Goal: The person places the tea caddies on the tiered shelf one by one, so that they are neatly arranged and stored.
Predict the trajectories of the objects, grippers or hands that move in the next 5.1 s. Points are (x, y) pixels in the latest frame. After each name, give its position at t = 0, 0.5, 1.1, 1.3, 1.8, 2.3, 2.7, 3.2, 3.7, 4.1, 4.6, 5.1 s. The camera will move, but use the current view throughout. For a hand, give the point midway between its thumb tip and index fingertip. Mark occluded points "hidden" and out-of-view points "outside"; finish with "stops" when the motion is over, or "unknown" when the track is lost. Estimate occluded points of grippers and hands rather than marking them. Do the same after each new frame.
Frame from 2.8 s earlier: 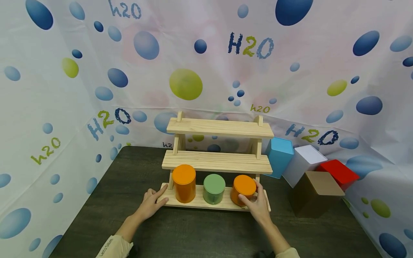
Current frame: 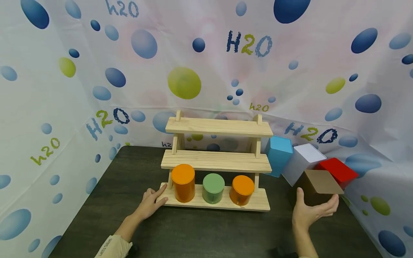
brown rectangular tea tin: (316, 191) (316, 191) (315, 191) (317, 184) (303, 160) (250, 139) (216, 134) (192, 135) (185, 141) stops
right hand: (318, 190) (328, 191) (331, 189) (331, 181) (318, 154) (263, 129) (229, 121) (202, 120) (193, 127) (192, 126) (208, 127) (256, 138)

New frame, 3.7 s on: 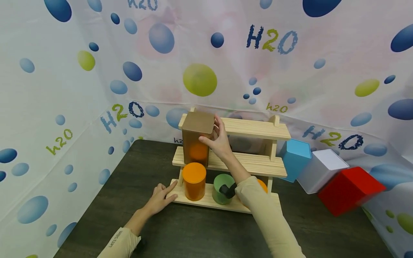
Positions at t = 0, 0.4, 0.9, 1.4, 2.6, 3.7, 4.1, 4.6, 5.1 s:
red rectangular tea tin: (350, 191) (350, 191) (350, 191) (350, 191) (350, 192) (357, 159) (302, 145) (252, 141) (231, 143)
right hand: (207, 125) (206, 125) (223, 127) (273, 140) (377, 187) (383, 146) (321, 127) (265, 123) (244, 124)

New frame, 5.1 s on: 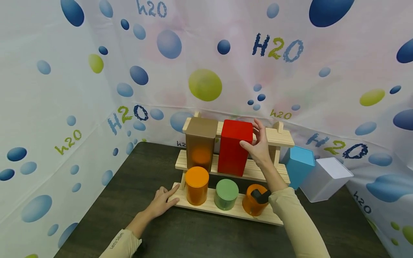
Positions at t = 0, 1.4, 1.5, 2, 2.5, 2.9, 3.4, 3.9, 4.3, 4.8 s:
white rectangular tea tin: (326, 179) (326, 179) (326, 179) (326, 179) (330, 178) (340, 183) (393, 121) (298, 88) (249, 84) (247, 85)
right hand: (248, 129) (272, 134) (282, 135) (343, 152) (344, 174) (356, 173) (406, 108) (317, 67) (265, 66) (259, 70)

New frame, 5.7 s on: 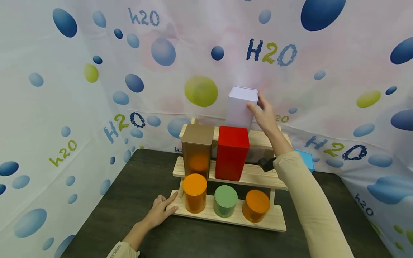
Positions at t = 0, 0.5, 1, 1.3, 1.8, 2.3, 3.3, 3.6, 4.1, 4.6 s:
white rectangular tea tin: (241, 109) (240, 108) (236, 108) (228, 108) (216, 107) (207, 107) stops
right hand: (253, 95) (252, 95) (248, 100) (239, 99) (226, 99) (218, 99) (216, 101) (216, 111) (206, 142) (206, 142)

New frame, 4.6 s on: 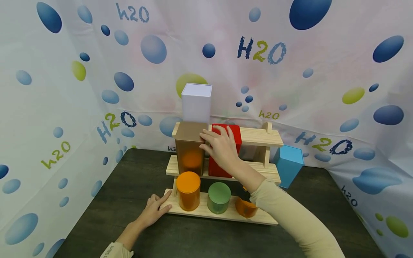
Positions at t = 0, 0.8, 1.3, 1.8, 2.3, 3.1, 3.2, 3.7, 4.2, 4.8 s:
light blue rectangular tea tin: (288, 166) (288, 166) (288, 166) (290, 166) (289, 167) (322, 136) (322, 131) (283, 113) (260, 119) (246, 113)
right hand: (198, 141) (284, 131) (304, 156) (299, 162) (299, 163) (342, 123) (342, 118) (289, 98) (265, 103) (251, 98)

